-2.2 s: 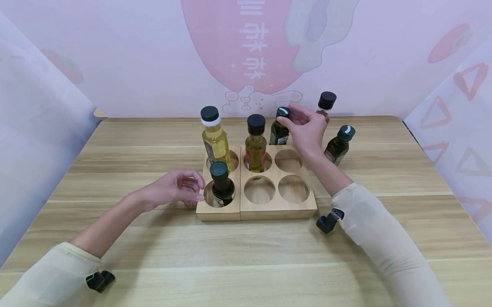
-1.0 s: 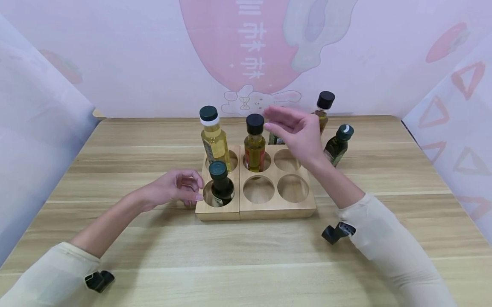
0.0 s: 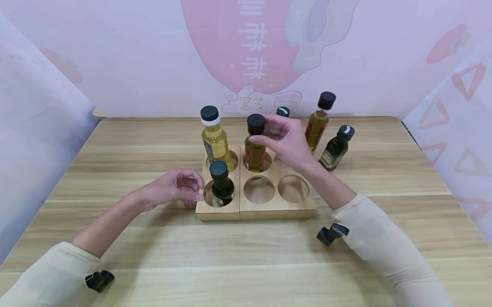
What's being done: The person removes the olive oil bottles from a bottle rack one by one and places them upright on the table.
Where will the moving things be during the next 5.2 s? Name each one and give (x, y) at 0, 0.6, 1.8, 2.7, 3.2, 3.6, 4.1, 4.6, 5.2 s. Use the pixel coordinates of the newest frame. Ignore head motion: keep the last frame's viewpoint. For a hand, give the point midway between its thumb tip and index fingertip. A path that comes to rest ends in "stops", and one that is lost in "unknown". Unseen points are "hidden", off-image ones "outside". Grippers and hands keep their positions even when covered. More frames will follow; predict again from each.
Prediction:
olive oil bottle with red label and black cap: (255, 147) (256, 147) (257, 145) (259, 141) (260, 138) (258, 135) (262, 127) (261, 122) (260, 117)
right hand: (243, 130) (244, 128) (246, 125) (250, 119) (251, 116) (252, 112) (257, 106) (259, 100) (257, 96)

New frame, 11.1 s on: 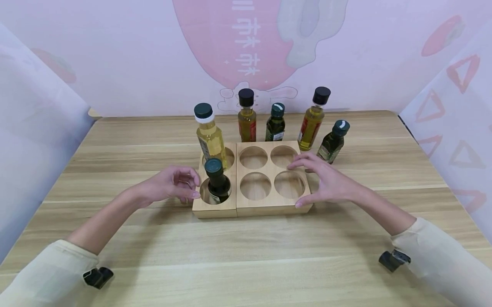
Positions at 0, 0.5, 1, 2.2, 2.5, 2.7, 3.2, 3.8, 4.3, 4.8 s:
left hand: (190, 191) (190, 192) (188, 180) (204, 170) (209, 170) (211, 170) (210, 170) (210, 169) (208, 164) (203, 157)

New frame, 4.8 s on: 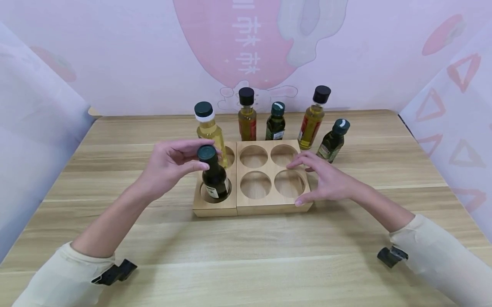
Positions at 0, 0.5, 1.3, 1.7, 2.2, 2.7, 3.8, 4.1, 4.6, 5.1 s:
small dark green olive oil bottle: (213, 173) (213, 173) (202, 164) (192, 159) (182, 151) (174, 145) (185, 137) (188, 134) stops
left hand: (203, 156) (202, 154) (190, 141) (178, 136) (166, 126) (158, 121) (173, 117) (177, 116) (178, 113) (180, 114)

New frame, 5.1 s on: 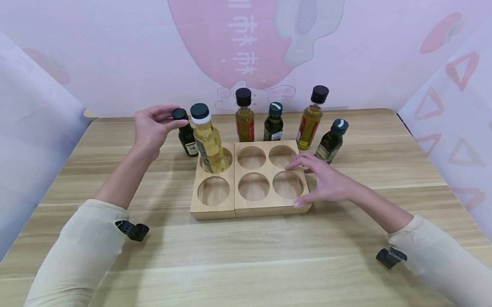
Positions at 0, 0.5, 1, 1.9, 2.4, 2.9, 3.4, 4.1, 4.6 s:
left hand: (177, 115) (176, 115) (176, 116) (164, 108) (165, 106) (182, 116) (193, 115) stops

